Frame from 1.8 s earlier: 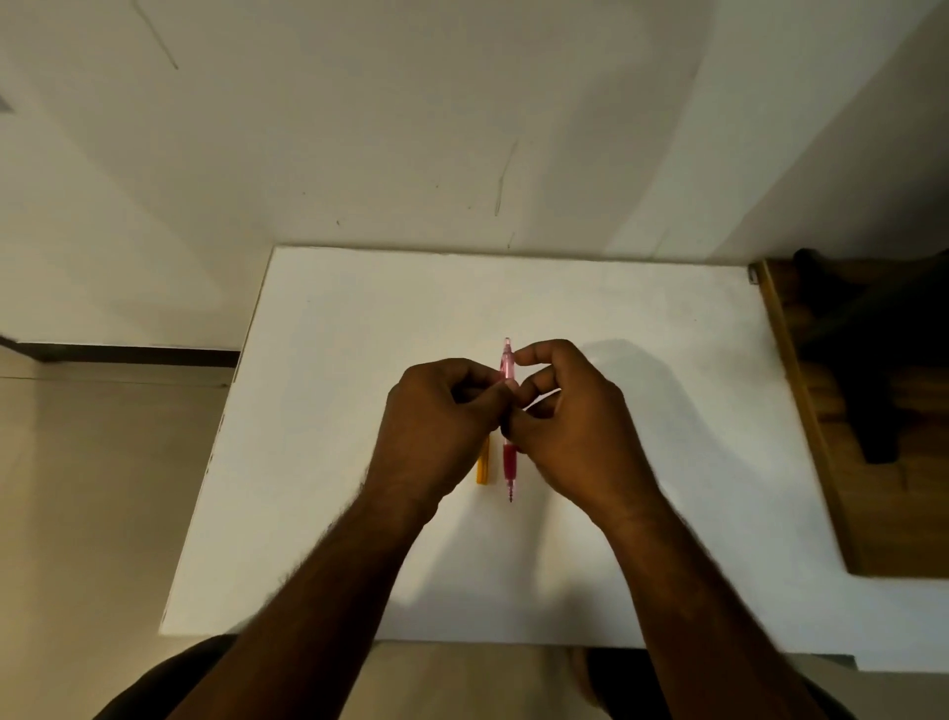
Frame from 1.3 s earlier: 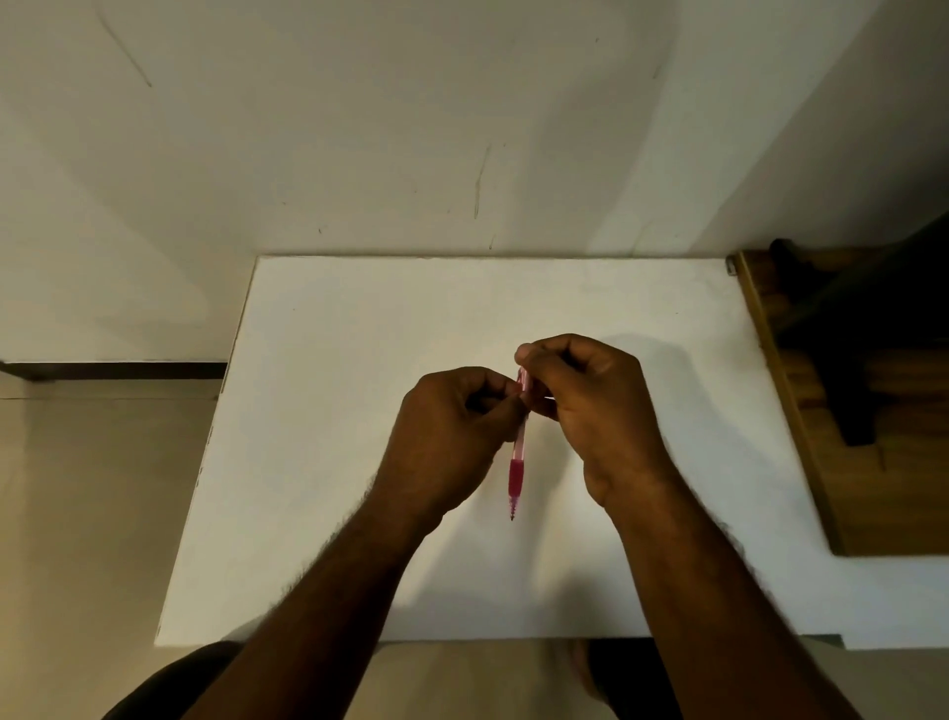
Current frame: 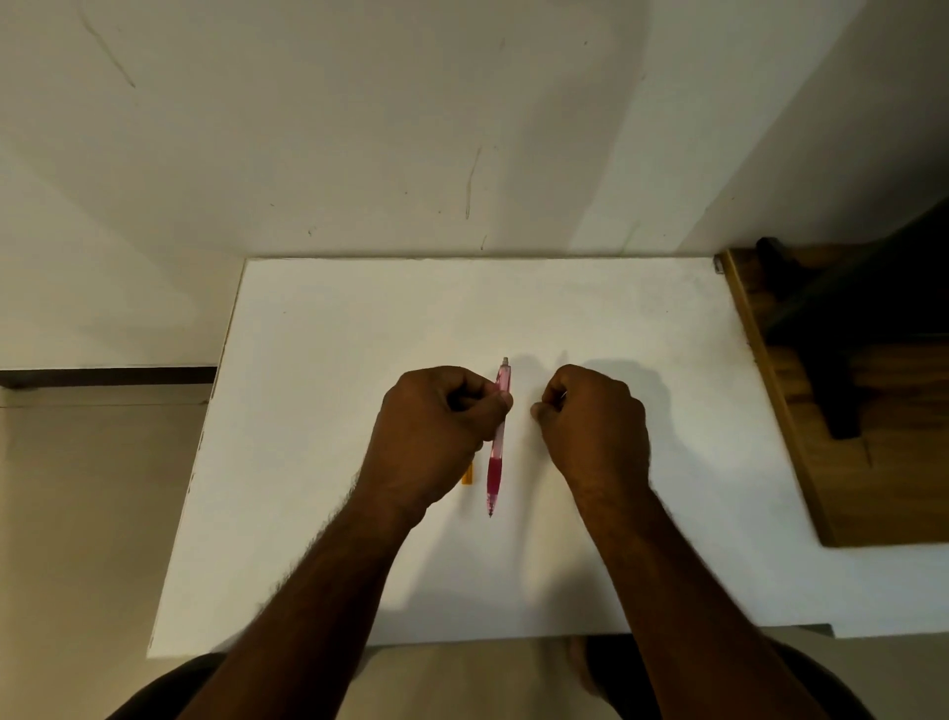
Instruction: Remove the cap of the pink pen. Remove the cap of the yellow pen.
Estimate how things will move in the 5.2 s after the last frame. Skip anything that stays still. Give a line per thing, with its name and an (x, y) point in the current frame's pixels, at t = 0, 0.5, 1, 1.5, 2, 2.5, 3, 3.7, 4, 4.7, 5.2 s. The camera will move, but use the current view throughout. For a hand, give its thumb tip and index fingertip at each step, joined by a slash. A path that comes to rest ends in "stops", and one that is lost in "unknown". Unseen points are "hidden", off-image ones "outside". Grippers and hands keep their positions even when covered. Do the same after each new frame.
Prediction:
pink mechanical pencil: (498, 438) (507, 444) (516, 457) (511, 460) (504, 454) (521, 461) stops
yellow lead refill tube: (467, 471) (467, 471) (467, 471) (467, 471) (467, 471) (467, 471) (459, 440) (442, 418) (439, 412) (452, 409) (448, 407)
small orange tube cap: (464, 415) (464, 415) (464, 415) (464, 415) (464, 415) (464, 415) (472, 416) (498, 394) (463, 456) stops
tiny gray eraser plug: (506, 361) (516, 365) (525, 384) (533, 403) (541, 422) stops
left hand: (503, 394)/(504, 407) (514, 397)/(514, 413) (529, 410)/(523, 428) (527, 414)/(516, 431) (510, 407)/(505, 424) (487, 414)/(453, 423) (462, 441)/(442, 440) (451, 429)/(449, 415) (462, 416)/(452, 408) (460, 419)/(464, 397) (454, 415)/(462, 395)
right hand: (539, 396)/(551, 399) (538, 353)/(528, 360) (542, 357)/(538, 372) (550, 398)/(561, 418) (559, 371)/(563, 389) (504, 455)/(526, 455) (506, 405)/(533, 420) (505, 383)/(509, 382) (458, 435)/(468, 424) (511, 379)/(483, 379) (504, 385)/(475, 390)

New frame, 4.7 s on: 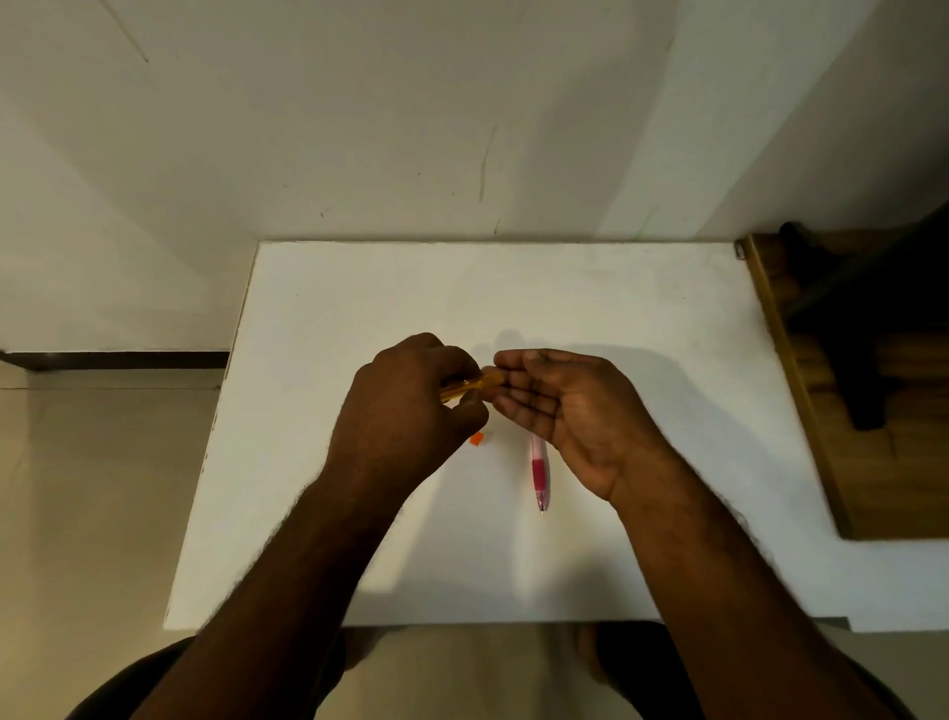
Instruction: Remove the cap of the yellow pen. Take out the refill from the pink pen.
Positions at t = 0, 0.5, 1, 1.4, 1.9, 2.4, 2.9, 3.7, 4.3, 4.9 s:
yellow lead refill tube: (469, 386) (465, 385) (467, 383) (466, 378) (466, 378) (466, 375) (464, 366) (462, 401) (477, 399) hidden
thin graphite lead refill: hidden hidden hidden hidden hidden (508, 359) (527, 334) (537, 333) (531, 349) (527, 348)
left hand: (476, 399)/(480, 377) (470, 395)/(477, 375) (473, 392)/(476, 374) (470, 386)/(477, 367) (471, 387)/(477, 368) (470, 383)/(480, 364) (461, 373)/(475, 358) (447, 397)/(456, 379) (510, 353)/(503, 347) (509, 346)/(510, 354)
right hand: (527, 360)/(499, 359) (520, 366)/(490, 370) (524, 360)/(496, 363) (516, 365)/(515, 356) (510, 363)/(521, 353) (521, 348)/(538, 336) (564, 317)/(601, 295) (579, 316)/(613, 299) (554, 332)/(593, 303) (544, 336)/(537, 342)

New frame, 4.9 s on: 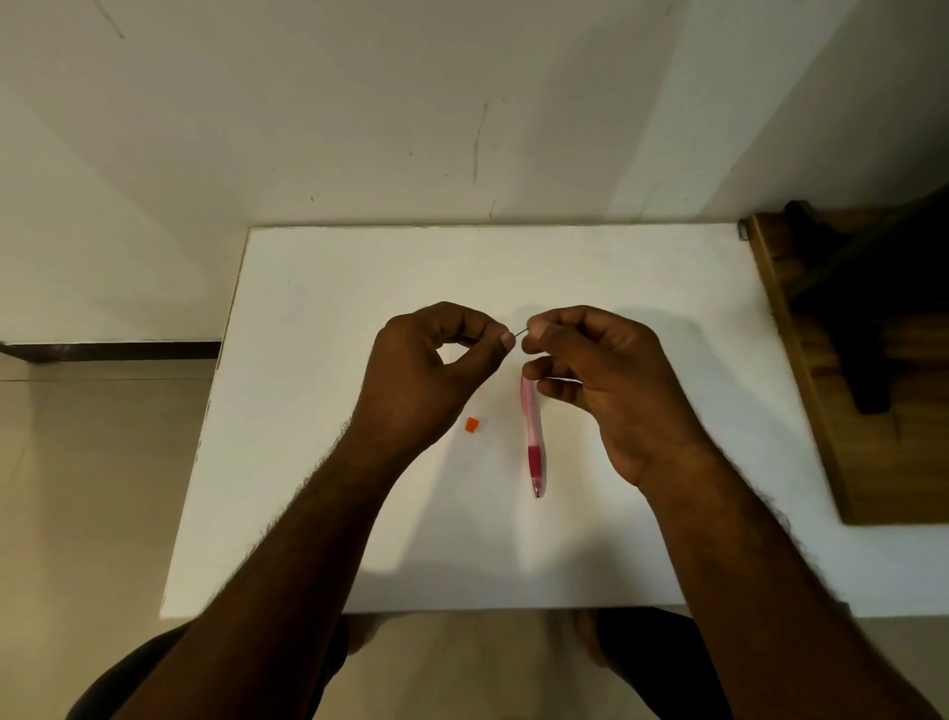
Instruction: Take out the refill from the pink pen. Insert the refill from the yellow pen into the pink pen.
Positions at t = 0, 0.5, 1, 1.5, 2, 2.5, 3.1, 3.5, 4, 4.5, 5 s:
pink mechanical pencil: (532, 432) (532, 432) (544, 397) (499, 348) (486, 350) (496, 350) (491, 346) (492, 346) (489, 350) stops
tiny gray eraser plug: (555, 389) (555, 389) (555, 389) (555, 389) (555, 389) (555, 389) (555, 389) (555, 389) (560, 357) (568, 314) (561, 317)
thin graphite lead refill: (520, 333) (628, 304) (658, 296) (611, 289) (581, 300) hidden hidden hidden hidden hidden hidden
left hand: (501, 331)/(503, 340) (546, 382)/(505, 406) (553, 395)/(523, 403) (511, 350)/(495, 341) (497, 349)/(486, 346) (509, 348)/(497, 342) (504, 343)/(494, 335) (507, 343)/(493, 339) (503, 347)/(491, 345) stops
right hand: (538, 321)/(530, 327) (635, 297)/(632, 301) (667, 288)/(659, 293) (621, 279)/(610, 290) (599, 290)/(591, 301) (579, 308)/(570, 317) (612, 327)/(596, 309) (572, 372)/(564, 362) (546, 367)/(543, 370) (577, 314)/(574, 302) (571, 320)/(568, 306)

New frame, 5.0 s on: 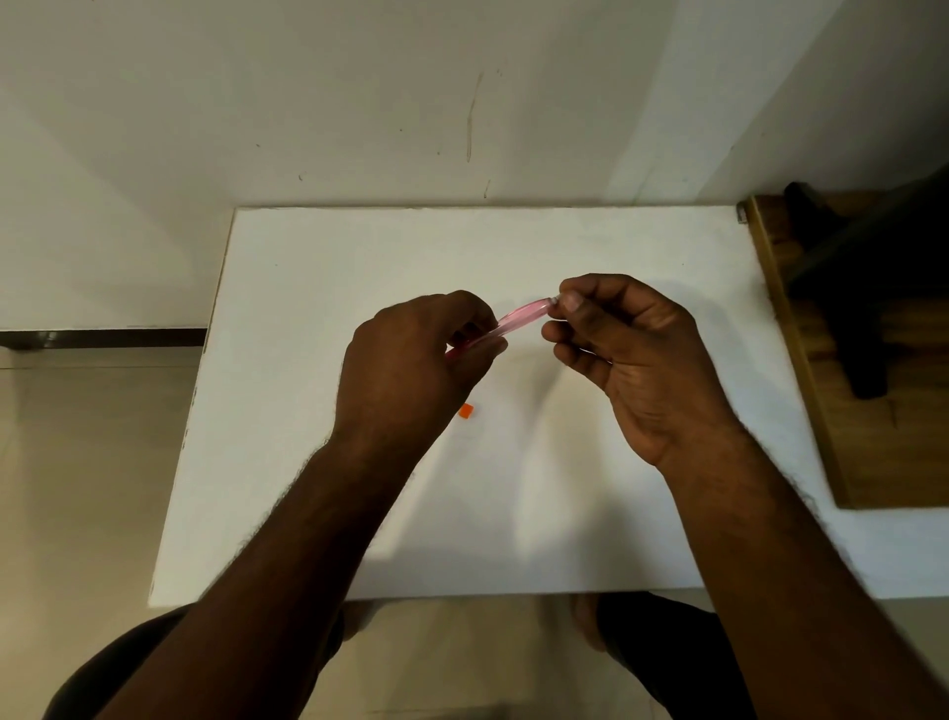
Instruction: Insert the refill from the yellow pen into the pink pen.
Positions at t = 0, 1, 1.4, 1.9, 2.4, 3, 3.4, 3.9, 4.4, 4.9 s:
pink mechanical pencil: (485, 337) (482, 334) (483, 339) (479, 336) (484, 336) (480, 344) (511, 347) (538, 384) stops
translucent pink pencil cap: (568, 358) (568, 358) (566, 355) (564, 297) (560, 298) (550, 310) (553, 286) (531, 316) (537, 324) (534, 323)
left hand: (501, 334)/(491, 331) (498, 332)/(488, 329) (495, 337)/(486, 335) (493, 334)/(483, 331) (497, 336)/(487, 333) (496, 340)/(486, 337) (529, 350)/(506, 349) (491, 341)/(480, 343) (465, 347)/(459, 354) (433, 359)/(430, 345)
right hand: (568, 303)/(565, 288) (578, 298)/(573, 283) (557, 355)/(556, 329) (570, 302)/(566, 286) (569, 301)/(566, 279) (555, 313)/(550, 295) (528, 332)/(554, 294) (539, 351)/(541, 349) (556, 346)/(555, 367) (456, 403)/(460, 392)

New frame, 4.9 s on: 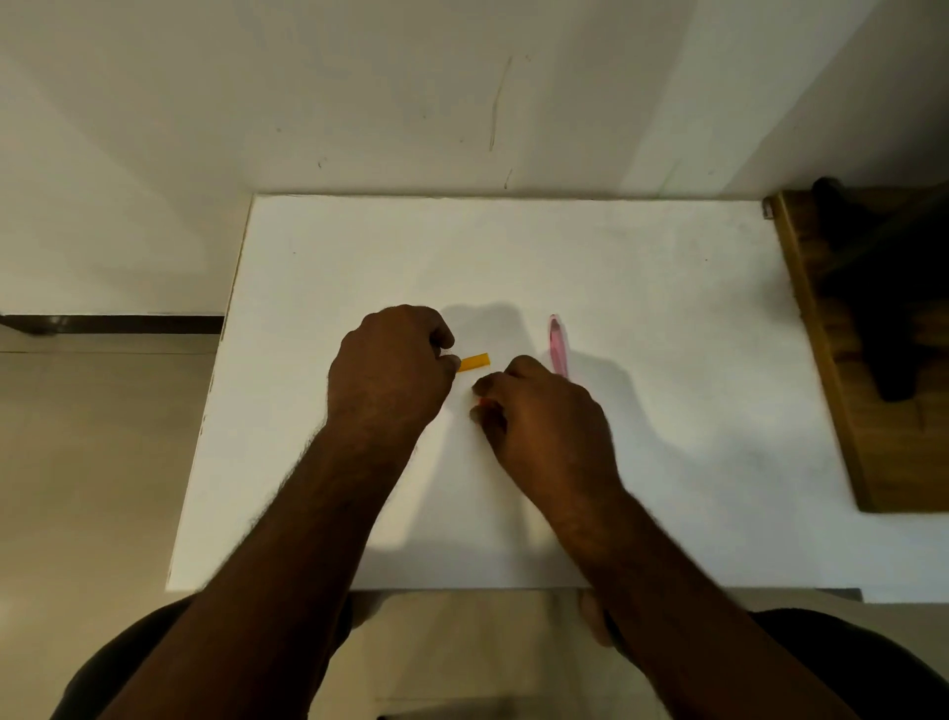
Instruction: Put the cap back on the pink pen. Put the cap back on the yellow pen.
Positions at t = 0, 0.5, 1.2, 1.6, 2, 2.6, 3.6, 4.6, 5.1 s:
pink mechanical pencil: (560, 373) (560, 373) (560, 373) (560, 373) (560, 373) (560, 375) (662, 282) (655, 297) (657, 298)
yellow lead refill tube: (463, 364) (469, 363) (514, 334) (511, 333) (491, 347) (483, 380) (487, 400) stops
small orange tube cap: (486, 402) (514, 356) (549, 319) (547, 327) (508, 326) (480, 349) hidden hidden hidden
translucent pink pencil cap: (555, 318) hidden hidden hidden hidden (546, 311) (726, 233) (708, 240) (712, 242)
left hand: (451, 352)/(448, 337) (459, 365)/(461, 359) (513, 339)/(514, 331) (513, 340)/(512, 330) (490, 353)/(481, 351) (494, 374)/(454, 385) (496, 329)/(467, 362) (512, 343)/(481, 368) (505, 336)/(478, 359)
right hand: (474, 397)/(478, 386) (517, 351)/(524, 345) (557, 317)/(565, 305) (552, 321)/(556, 315) (551, 331)/(547, 312) (552, 365)/(567, 335) (727, 224)/(661, 297) (709, 219)/(649, 309) (717, 223)/(648, 312)

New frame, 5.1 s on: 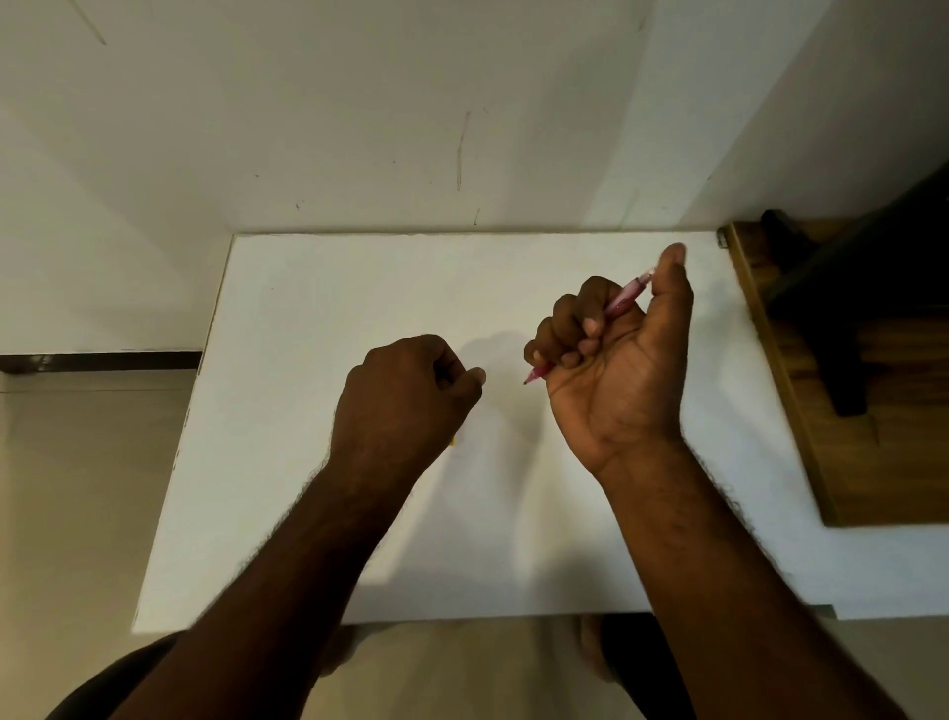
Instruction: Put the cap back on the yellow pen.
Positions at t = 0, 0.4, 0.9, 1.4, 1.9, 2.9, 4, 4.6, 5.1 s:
pink mechanical pencil: (592, 327) (593, 335) (595, 333) (595, 335) (593, 334) (585, 334) (572, 333) stops
translucent pink pencil cap: (651, 273) (660, 293) (664, 292) (662, 291) (659, 288) (648, 285) (618, 287) (614, 291) (625, 292)
left hand: (472, 364)/(447, 387) (470, 358)/(449, 336) (463, 350)/(443, 326) (467, 351)/(445, 330) (471, 354)/(449, 334) (477, 363)/(461, 344) (478, 365)/(461, 345) (482, 370)/(464, 354) (482, 371)/(464, 355)
right hand: (655, 256)/(597, 338) (659, 268)/(612, 339) (663, 270)/(615, 337) (664, 273)/(611, 339) (659, 272)/(601, 339) (645, 276)/(588, 341) (618, 273)/(566, 344) (613, 275)/(567, 344) (622, 277)/(577, 341)

